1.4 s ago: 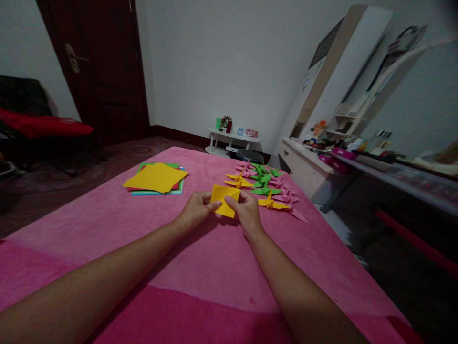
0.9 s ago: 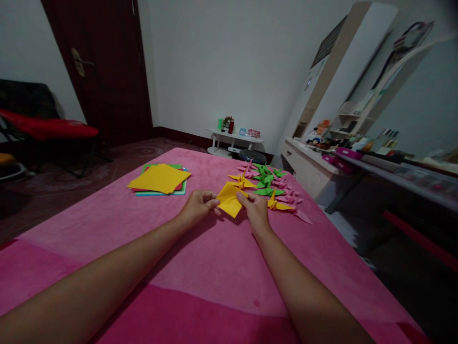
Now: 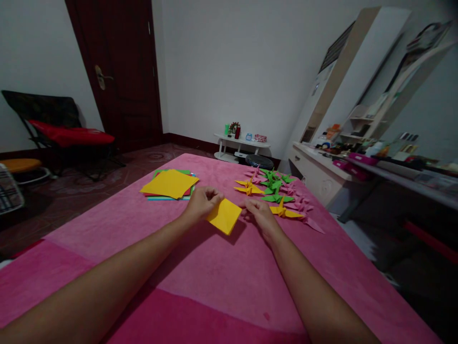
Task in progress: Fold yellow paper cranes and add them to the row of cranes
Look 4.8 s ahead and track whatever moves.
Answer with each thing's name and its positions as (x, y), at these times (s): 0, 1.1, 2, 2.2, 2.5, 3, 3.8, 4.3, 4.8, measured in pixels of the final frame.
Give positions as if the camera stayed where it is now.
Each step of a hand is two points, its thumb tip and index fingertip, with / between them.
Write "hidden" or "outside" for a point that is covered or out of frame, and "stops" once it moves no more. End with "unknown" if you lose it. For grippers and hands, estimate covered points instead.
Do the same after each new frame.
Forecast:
folded yellow paper square: (225, 216) (231, 225) (230, 230) (230, 229) (228, 229) (232, 232) (232, 232) (228, 233) (227, 230)
left hand: (224, 195)/(220, 202) (229, 217)/(221, 222) (226, 232)/(233, 225) unknown
right hand: (241, 201)/(238, 208) (234, 217)/(237, 222) (236, 225)/(229, 219) (244, 233)/(226, 226) (247, 246)/(226, 238) (247, 257)/(226, 248) (241, 243)/(226, 234) (221, 248)/(225, 219) (235, 243)/(233, 234)

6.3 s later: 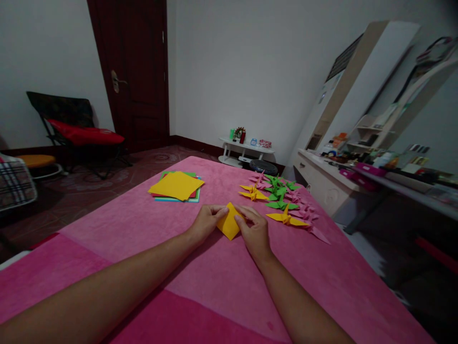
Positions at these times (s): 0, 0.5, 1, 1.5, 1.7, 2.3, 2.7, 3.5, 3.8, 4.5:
folded yellow paper square: (230, 222) (230, 223) (228, 226) (228, 222) (240, 227) (240, 231) (240, 231) (239, 220) (238, 219) (242, 224)
left hand: (231, 208)/(234, 217) (233, 211)/(236, 215) (232, 208)/(231, 216) (227, 205)/(226, 213) (230, 214)/(226, 222) (221, 230)/(219, 235) (222, 231)/(219, 236) (227, 218)/(219, 227) (226, 217)/(219, 226) (229, 220)/(224, 231)
right hand: (239, 216)/(234, 206) (239, 216)/(234, 206) (236, 215)/(233, 206) (240, 211)/(239, 217) (245, 209)/(246, 217) (211, 240)/(222, 214) (218, 235)/(226, 215) (244, 217)/(248, 226) (246, 217)/(249, 225) (240, 224)/(238, 221)

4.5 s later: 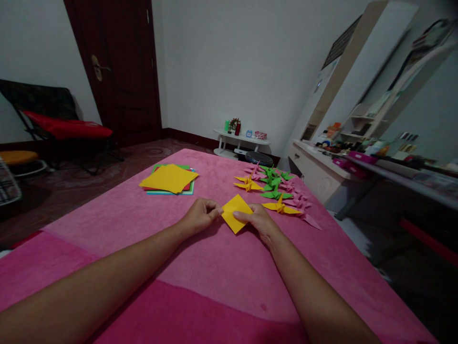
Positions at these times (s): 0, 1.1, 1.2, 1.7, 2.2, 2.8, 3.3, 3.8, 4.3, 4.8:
folded yellow paper square: (237, 214) (237, 216) (237, 217) (236, 218) (232, 211) (232, 210) (220, 233) (228, 216) (232, 188) (230, 190)
left hand: (224, 211)/(219, 221) (226, 212)/(222, 221) (226, 211)/(222, 221) (226, 214)/(219, 225) (221, 209)/(212, 219) (218, 198)/(212, 208) (239, 210)/(224, 220) (215, 188)/(197, 198) (234, 201)/(232, 206) (232, 201)/(228, 209)
right hand: (234, 214)/(233, 211) (232, 214)/(233, 215) (232, 214)/(233, 214) (229, 216)/(230, 216) (239, 211)/(242, 213) (241, 208)/(246, 215) (231, 221)/(231, 223) (239, 209)/(243, 214) (235, 203)/(236, 203) (228, 207)/(227, 213)

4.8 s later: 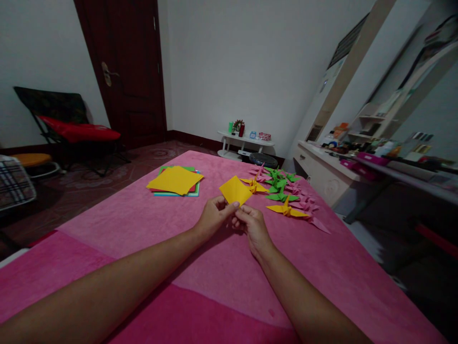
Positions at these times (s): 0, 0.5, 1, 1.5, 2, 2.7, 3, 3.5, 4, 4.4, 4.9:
folded yellow paper square: (236, 192) (230, 196) (245, 193) (243, 198) (238, 196) (245, 207) (243, 207) (237, 199) stops
left hand: (238, 203)/(234, 211) (228, 195)/(225, 207) (231, 198)/(229, 206) (238, 205)/(235, 216) (232, 201)/(223, 212) (237, 215)/(238, 195) (233, 207)/(235, 203) (230, 196)/(231, 203) (229, 197)/(234, 203) (233, 203)/(237, 198) (235, 208)/(237, 197)
right hand: (235, 209)/(233, 216) (234, 211)/(231, 219) (239, 207)/(234, 215) (236, 207)/(236, 215) (255, 201)/(255, 210) (254, 203)/(255, 200) (251, 200)/(252, 201) (249, 200)/(251, 196) (249, 203)/(250, 199) stops

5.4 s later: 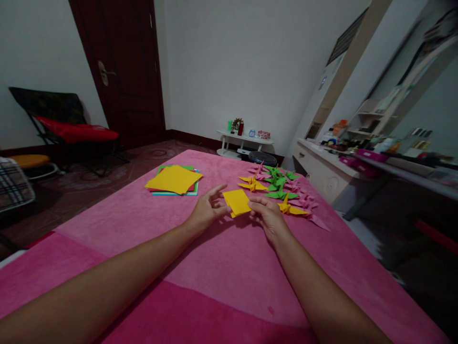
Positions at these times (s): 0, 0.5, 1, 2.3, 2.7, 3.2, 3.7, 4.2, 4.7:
folded yellow paper square: (238, 203) (243, 204) (242, 207) (236, 215) (237, 211) (238, 220) (235, 221) (237, 230) (235, 235)
left hand: (233, 209)/(228, 185) (235, 212)/(237, 204) (237, 216)/(239, 203) (233, 210)/(234, 214) (234, 212)/(236, 215) (231, 230)/(232, 225) (234, 231)/(231, 227) (230, 227)/(233, 229) (225, 241)/(225, 245)
right hand: (248, 203)/(250, 200) (253, 201)/(255, 198) (251, 205)/(253, 203) (241, 214)/(237, 207) (244, 216)/(241, 216) (246, 229)/(246, 231) (246, 223)/(242, 224) (245, 226)/(241, 227) (250, 242)/(241, 243)

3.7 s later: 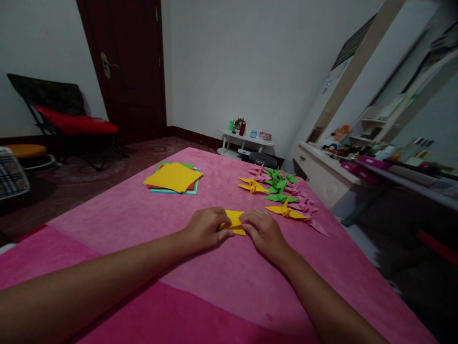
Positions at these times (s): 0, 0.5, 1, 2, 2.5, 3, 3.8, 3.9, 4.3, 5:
folded yellow paper square: (234, 223) (235, 231) (234, 237) (233, 237) (233, 238) (232, 238) (232, 238) (233, 238) (234, 238) (235, 210)
left hand: (233, 232)/(230, 228) (229, 228)/(232, 230) (223, 242)/(223, 247) (218, 244)/(218, 247) (216, 243)/(215, 246) (217, 240)/(213, 243) (218, 244)/(223, 236) (218, 244)/(227, 238) (218, 244)/(226, 244) (234, 219)/(228, 222)
right hand: (245, 225)/(241, 225) (244, 227)/(240, 228) (249, 245)/(240, 245) (245, 241)/(245, 246) (244, 238)/(247, 245) (244, 238)/(246, 244) (244, 238)/(247, 244) (244, 239)/(247, 244) (243, 240)/(245, 226) (240, 209)/(245, 206)

